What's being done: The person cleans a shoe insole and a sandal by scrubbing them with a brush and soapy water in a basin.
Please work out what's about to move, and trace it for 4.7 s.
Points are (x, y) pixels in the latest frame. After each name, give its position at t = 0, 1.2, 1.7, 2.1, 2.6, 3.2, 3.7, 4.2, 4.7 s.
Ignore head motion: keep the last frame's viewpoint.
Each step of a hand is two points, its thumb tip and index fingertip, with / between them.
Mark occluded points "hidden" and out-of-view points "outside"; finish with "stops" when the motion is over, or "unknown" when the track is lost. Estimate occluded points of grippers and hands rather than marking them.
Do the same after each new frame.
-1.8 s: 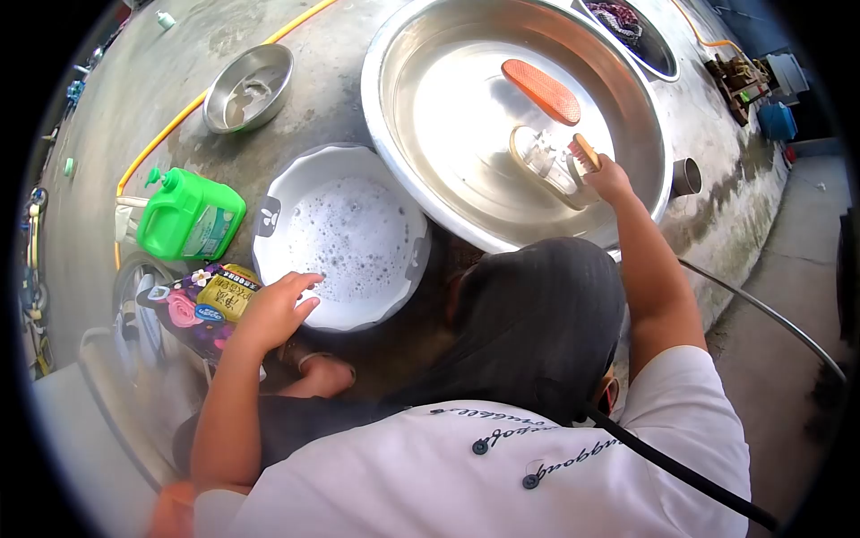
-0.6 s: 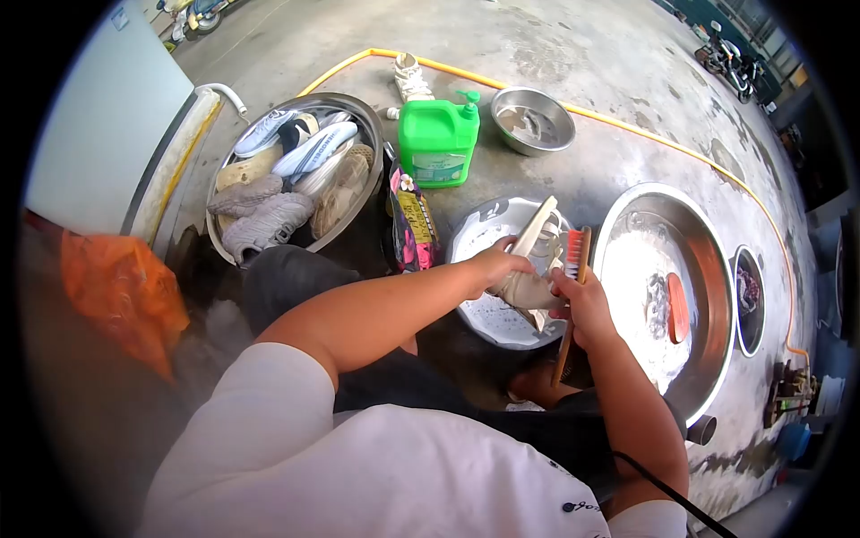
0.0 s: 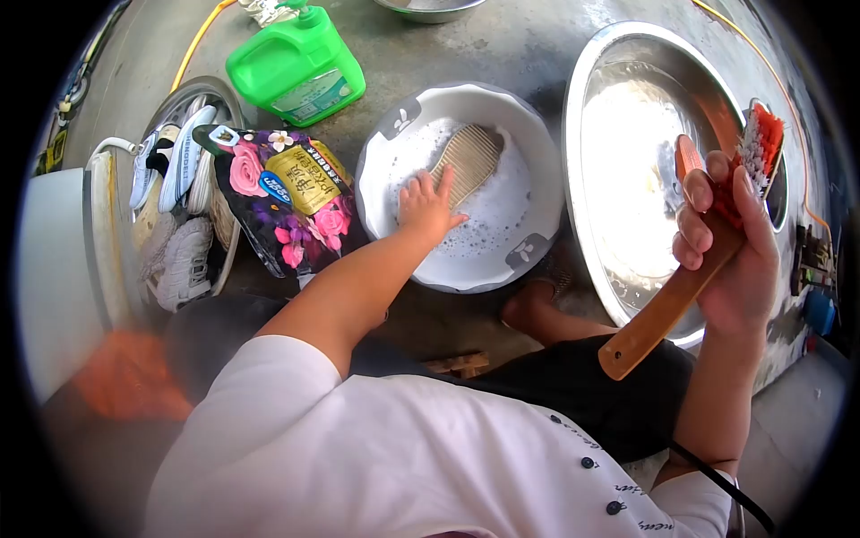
white strappy sandal: (460, 167) (453, 177) (453, 188) (453, 162) (452, 192) (444, 179) (406, 176) (421, 164) (418, 169)
wooden scrub brush with red and white bristles: (701, 253) (774, 289) (774, 277) (751, 306) (722, 264) (598, 251) (433, 188) (413, 181) (405, 193)
left hand: (463, 218)/(446, 165) (442, 216)/(463, 179) (449, 222)/(468, 166) (442, 211)/(462, 157) (445, 216)/(450, 181) (429, 220)/(425, 165) (399, 211)/(393, 143) (402, 208)/(403, 136) (405, 204)/(408, 133)
right hand: (745, 170)/(718, 172) (831, 245)/(825, 244) (797, 217)/(787, 215) (814, 237)/(804, 230) (785, 183)/(750, 162) (572, 207)/(562, 183) (433, 194)/(433, 168) (422, 188)/(416, 161) (409, 208)/(403, 177)

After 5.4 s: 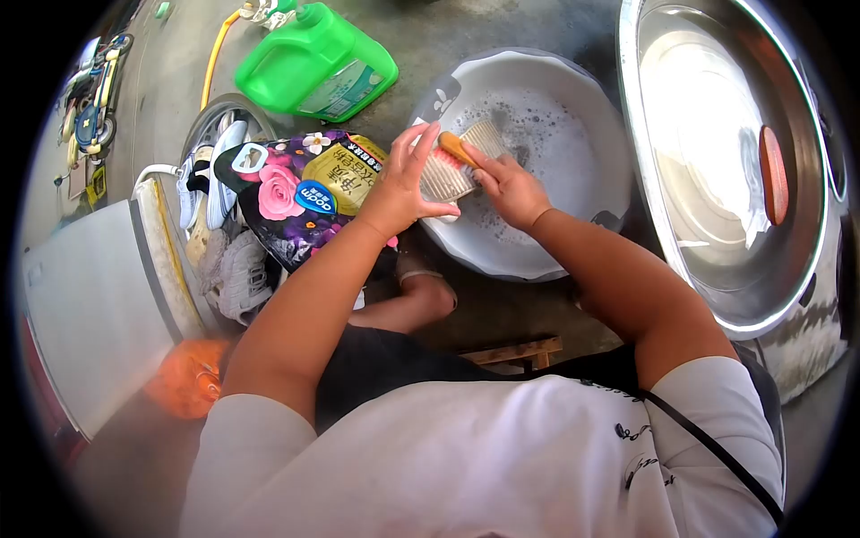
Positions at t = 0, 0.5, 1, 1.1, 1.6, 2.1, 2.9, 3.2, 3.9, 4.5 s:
white strappy sandal: (460, 164) (466, 166) (450, 164) (452, 161) (509, 201) (518, 251) (432, 193) (455, 180) (472, 181) (448, 187)
wooden scrub brush with red and white bristles: (470, 159) (524, 179) (526, 176) (522, 170) (538, 159) (475, 193) (452, 188) (469, 170) (447, 192) (451, 173)
left hand: (454, 206)/(436, 122) (456, 204)/(453, 142) (421, 162)/(412, 172) (425, 162)/(411, 167) (497, 209)/(462, 146) (525, 224)/(513, 188) (412, 196)/(420, 167) (418, 186)/(426, 152) (425, 180)/(432, 174) (415, 179)/(431, 184)
right hand: (481, 175)/(470, 145) (509, 159)/(512, 135) (522, 144)/(527, 128) (512, 140)/(523, 111) (509, 177)/(489, 97) (498, 216)/(402, 157) (435, 196)/(436, 167) (452, 172)/(451, 142) (445, 188)/(441, 152) (449, 190)/(437, 160)

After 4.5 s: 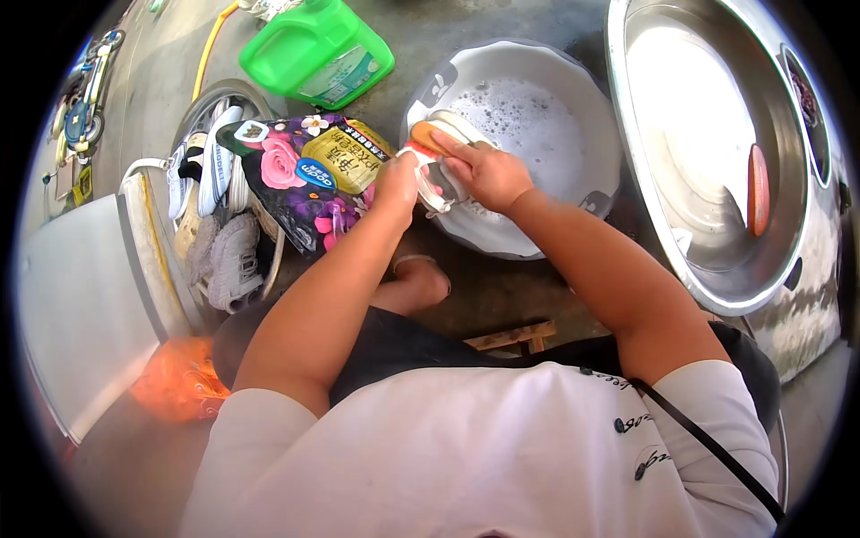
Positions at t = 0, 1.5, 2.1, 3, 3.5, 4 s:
white strappy sandal: (446, 164) (465, 159) (455, 159) (466, 153) (510, 150) (509, 165)
wooden scrub brush with red and white bristles: (450, 149) (540, 184) (483, 131) (502, 124) (556, 121) (560, 141)
left hand: (414, 156)/(429, 162) (421, 146)/(429, 147) (429, 152)/(436, 153) (433, 151)/(440, 163) (488, 178)/(488, 168) (496, 150)/(521, 167)
right hand: (448, 165)/(436, 138) (518, 131)/(518, 112) (473, 141)/(465, 116) (487, 132)/(488, 109) (522, 129)/(518, 86) (543, 140)/(527, 96)

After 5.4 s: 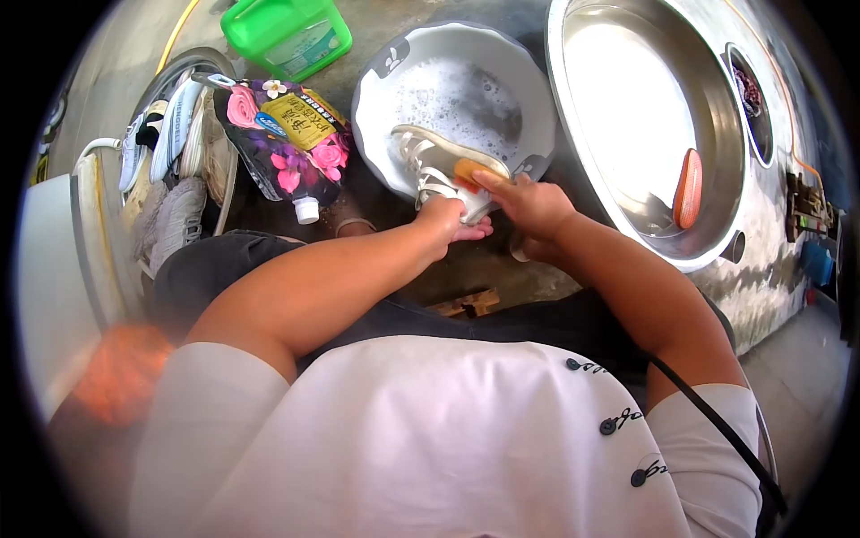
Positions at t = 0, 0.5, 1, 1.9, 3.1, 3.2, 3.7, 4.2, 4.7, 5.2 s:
white strappy sandal: (443, 167) (443, 161) (440, 169) (445, 154) (475, 142) (471, 145) (404, 116) (392, 118) (393, 106) (392, 91)
wooden scrub brush with red and white bristles: (492, 183) (485, 170) (486, 186) (495, 147) (527, 125) (512, 122) (496, 146) (439, 121) (463, 134) (478, 141)
left hand: (463, 206)/(475, 207) (459, 201)/(470, 207) (460, 206)/(472, 212) (450, 188)/(466, 196) (456, 162)/(461, 109) (460, 160)/(461, 113) (396, 98)/(386, 104) (379, 102)/(376, 103) (374, 91)/(371, 90) (380, 80)/(374, 85)
right hand: (500, 202)/(484, 175) (491, 183)/(472, 163) (491, 201)/(474, 178) (499, 164)/(485, 132) (475, 110)/(479, 100) (458, 111)/(464, 100) (477, 122)/(487, 111) (436, 130)/(425, 104) (448, 107)/(447, 93) (466, 101)/(466, 98)

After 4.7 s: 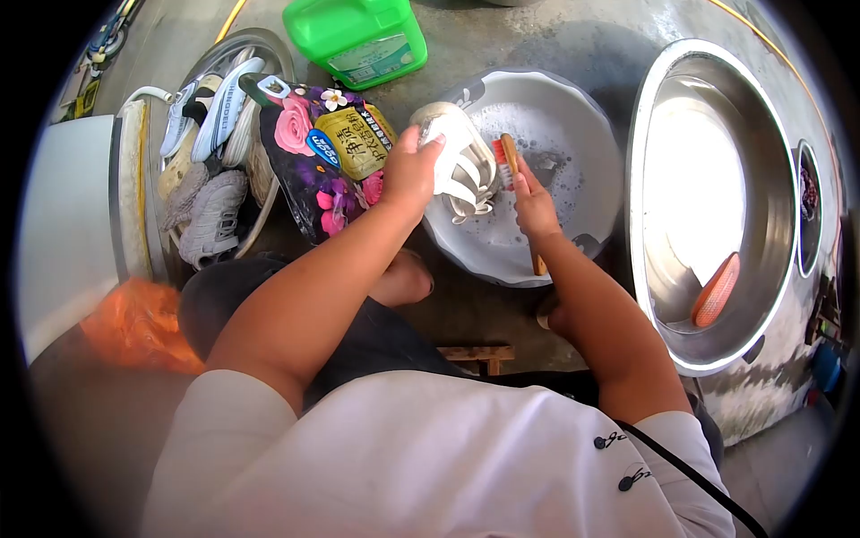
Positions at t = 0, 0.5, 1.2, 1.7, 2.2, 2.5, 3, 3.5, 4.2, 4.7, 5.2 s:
white strappy sandal: (457, 159) (460, 146) (491, 180) (490, 188) (485, 184) (475, 187) (499, 199) (519, 255) (506, 249) (502, 243) (500, 244)
wooden scrub brush with red and white bristles: (523, 202) (535, 206) (486, 129) (506, 162) (558, 193) (485, 145) (522, 180) (527, 221) (545, 221) (516, 192) (511, 188)
left hand: (440, 139)/(437, 132) (449, 132)/(442, 131) (485, 176)/(489, 161) (470, 190)/(470, 182) (483, 181)/(473, 170) (474, 181)/(460, 180) (478, 212)/(476, 205) (488, 276)/(495, 270) (473, 288)/(477, 279) stops
right hand: (514, 170)/(516, 150) (534, 161)/(535, 154) (479, 135)/(460, 119) (516, 178)/(504, 155) (570, 221)/(561, 172) (499, 169)/(481, 128) (549, 203)/(518, 168) (539, 233)/(524, 218) (527, 206)/(514, 190) (522, 189)/(511, 178) (512, 191)/(503, 180)

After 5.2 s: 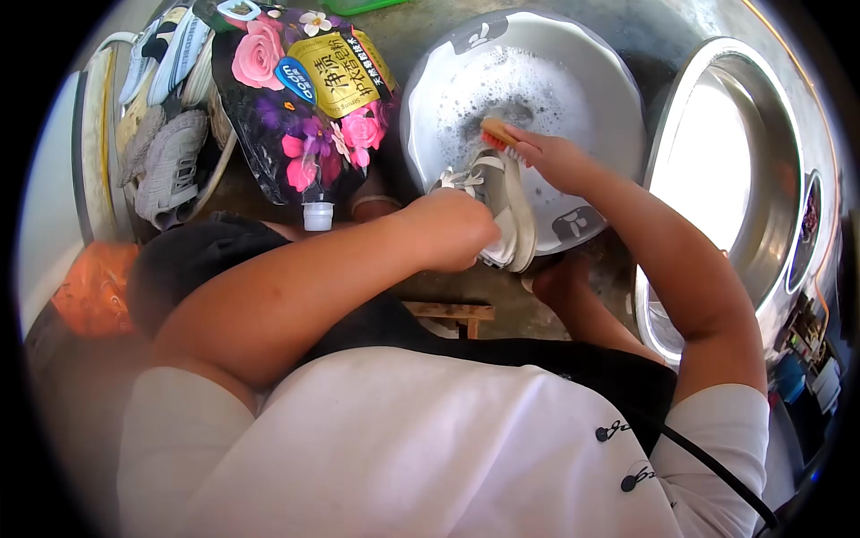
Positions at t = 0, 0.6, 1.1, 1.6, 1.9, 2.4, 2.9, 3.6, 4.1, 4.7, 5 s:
white strappy sandal: (501, 207) (500, 214) (497, 212) (512, 157) (496, 151) (475, 155) (488, 181) (486, 159) (466, 160) (477, 151) (469, 141)
wooden scrub brush with red and white bristles: (517, 143) (515, 163) (529, 173) (561, 116) (556, 92) (546, 154) (524, 118) (548, 103) (506, 153) (523, 155) (551, 157)
left hand: (462, 256)/(467, 243) (456, 258)/(462, 247) (460, 264)/(466, 250) (510, 136)/(489, 109) (510, 138)/(506, 140) (481, 144)/(481, 142) (498, 163)/(484, 147) (494, 144)/(476, 128) (475, 138)/(462, 130) (482, 137)/(465, 126) (466, 125)/(440, 110)
right hand: (519, 146)/(508, 131) (521, 162)/(504, 140) (487, 156)/(509, 135) (542, 111)/(567, 78) (536, 103)/(561, 68) (544, 142)/(540, 107) (520, 123)/(519, 95) (540, 110)/(546, 89) (494, 140)/(489, 108) (515, 137)/(518, 109) (545, 140)/(544, 108)

